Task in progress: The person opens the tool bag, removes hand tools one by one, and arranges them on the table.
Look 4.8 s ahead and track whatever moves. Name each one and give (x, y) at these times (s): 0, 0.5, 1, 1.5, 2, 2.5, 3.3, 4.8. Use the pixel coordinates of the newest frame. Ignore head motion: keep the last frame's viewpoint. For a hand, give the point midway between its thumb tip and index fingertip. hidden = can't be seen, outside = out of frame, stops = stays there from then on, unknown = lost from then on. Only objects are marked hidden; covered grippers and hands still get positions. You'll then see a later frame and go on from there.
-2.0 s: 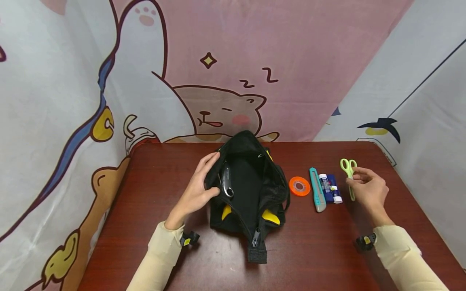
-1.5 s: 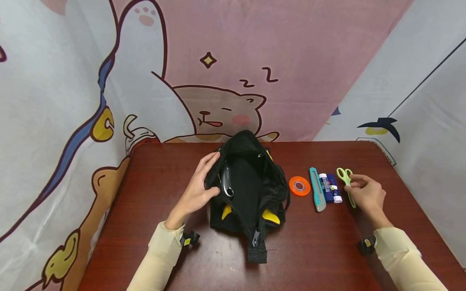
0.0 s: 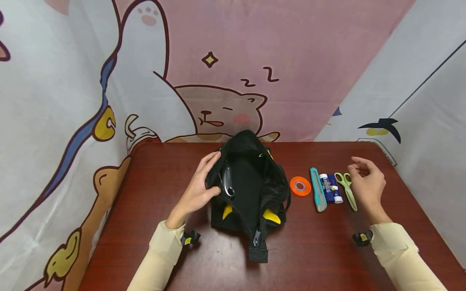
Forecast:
right hand: (358, 162) (337, 146) (309, 130) (276, 131) (256, 136) (242, 148) (232, 162) (228, 173)

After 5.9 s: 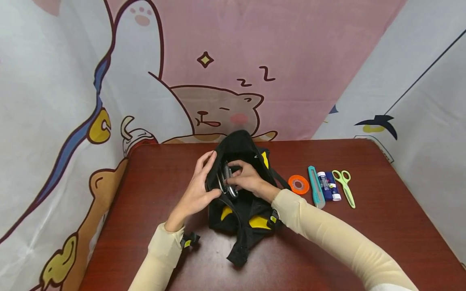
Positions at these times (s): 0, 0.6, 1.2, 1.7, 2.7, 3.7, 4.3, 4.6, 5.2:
silver utility knife: (229, 180) (234, 180) (239, 177) (246, 171) (287, 152) (330, 156) (351, 162) (357, 170) (359, 178)
right hand: (231, 174) (237, 174) (242, 171) (251, 164) (295, 147) (338, 153) (358, 159) (366, 165) (368, 175)

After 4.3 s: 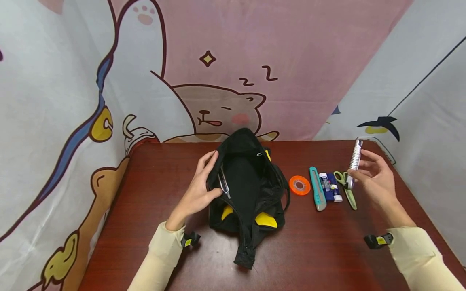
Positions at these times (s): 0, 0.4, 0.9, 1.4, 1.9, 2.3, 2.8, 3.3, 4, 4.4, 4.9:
silver utility knife: (355, 163) (358, 171) (361, 179) (362, 184) (360, 185) (361, 184) (360, 185) (360, 190) stops
right hand: (361, 160) (368, 166) (370, 176) (369, 181) (369, 184) (368, 184) (366, 183) (370, 166) (347, 144) (333, 136) (302, 121)

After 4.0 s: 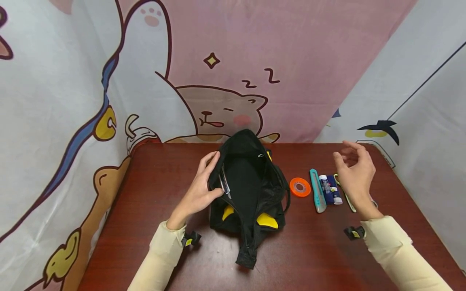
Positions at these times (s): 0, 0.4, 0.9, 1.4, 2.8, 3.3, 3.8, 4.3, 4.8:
right hand: (347, 147) (334, 138) (304, 123) (278, 125) (234, 161) (230, 167) (227, 172) (227, 175) (226, 179)

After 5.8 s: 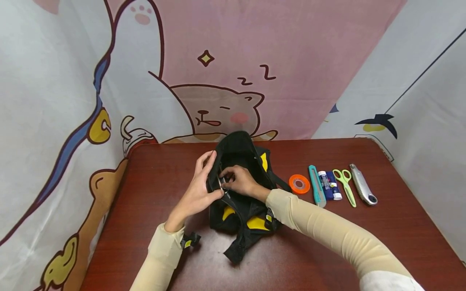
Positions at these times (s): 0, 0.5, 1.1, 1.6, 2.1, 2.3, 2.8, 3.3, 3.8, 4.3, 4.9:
black and silver utility knife: (223, 183) (223, 183) (225, 183) (225, 183) (226, 181) (226, 180) (227, 180) (230, 176) (234, 172) (239, 164) (272, 142)
right hand: (226, 182) (228, 181) (231, 179) (227, 179) (227, 182) (228, 182) (230, 182) (235, 181) (239, 179) (247, 173) (279, 154)

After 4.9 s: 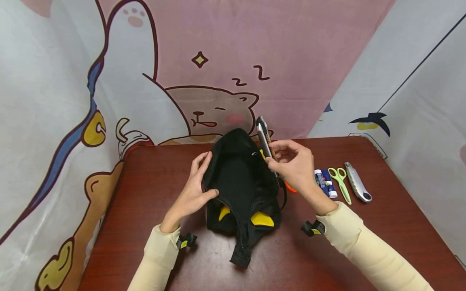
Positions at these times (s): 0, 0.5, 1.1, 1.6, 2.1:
black and silver utility knife: (266, 141) (311, 136) (349, 146) (368, 160) (369, 173)
right hand: (274, 153) (318, 146) (356, 154) (374, 168) (378, 179)

